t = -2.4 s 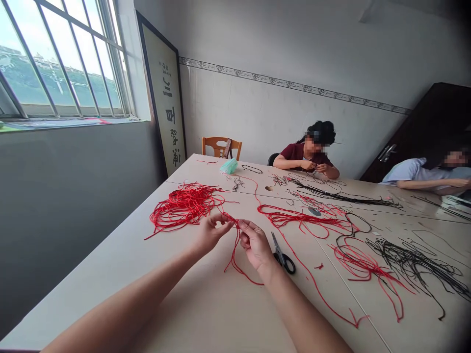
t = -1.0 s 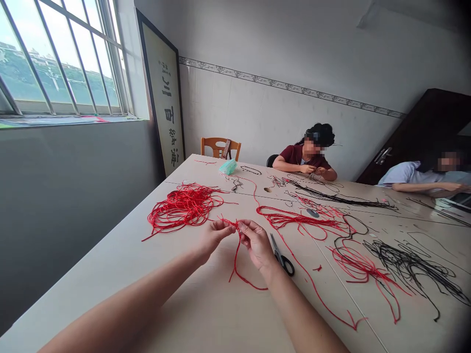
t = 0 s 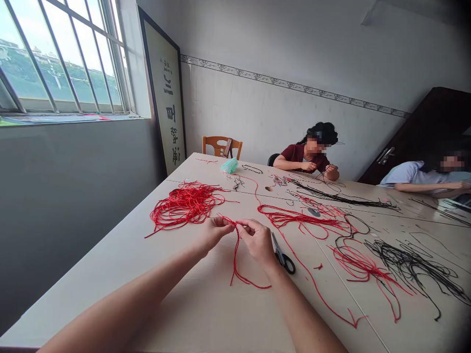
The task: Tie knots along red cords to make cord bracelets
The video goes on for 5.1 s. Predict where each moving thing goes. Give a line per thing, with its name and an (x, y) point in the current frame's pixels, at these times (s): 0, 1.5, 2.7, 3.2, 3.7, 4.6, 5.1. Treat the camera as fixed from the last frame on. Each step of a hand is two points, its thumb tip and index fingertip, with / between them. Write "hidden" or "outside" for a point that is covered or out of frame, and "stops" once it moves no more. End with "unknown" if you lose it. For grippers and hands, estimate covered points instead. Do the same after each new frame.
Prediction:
right hand: (239, 226)/(235, 222) (240, 223)/(237, 227) (242, 223)/(242, 227) (247, 220)/(244, 222) (253, 221)/(250, 221) (241, 225)/(238, 227) (239, 226)/(237, 228)

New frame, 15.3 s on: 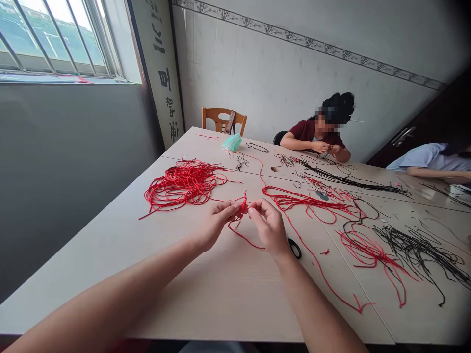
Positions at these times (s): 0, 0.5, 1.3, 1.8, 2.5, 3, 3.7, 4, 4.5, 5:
left hand: (240, 206)/(245, 211) (249, 219)/(245, 223) (244, 219)/(249, 219) (245, 216)/(245, 221) (243, 216)/(244, 222) (244, 216)/(245, 221) (242, 211)/(241, 213) (241, 212)/(241, 215) (240, 209)/(239, 211) (241, 208)/(238, 209)
right hand: (252, 208)/(250, 210) (248, 208)/(246, 215) (249, 208)/(248, 212) (248, 211)/(244, 212) (247, 212)/(243, 214) (247, 212)/(242, 213) (248, 212)/(245, 213) (246, 217)/(243, 218) (243, 208)/(242, 210) (243, 207)/(240, 208)

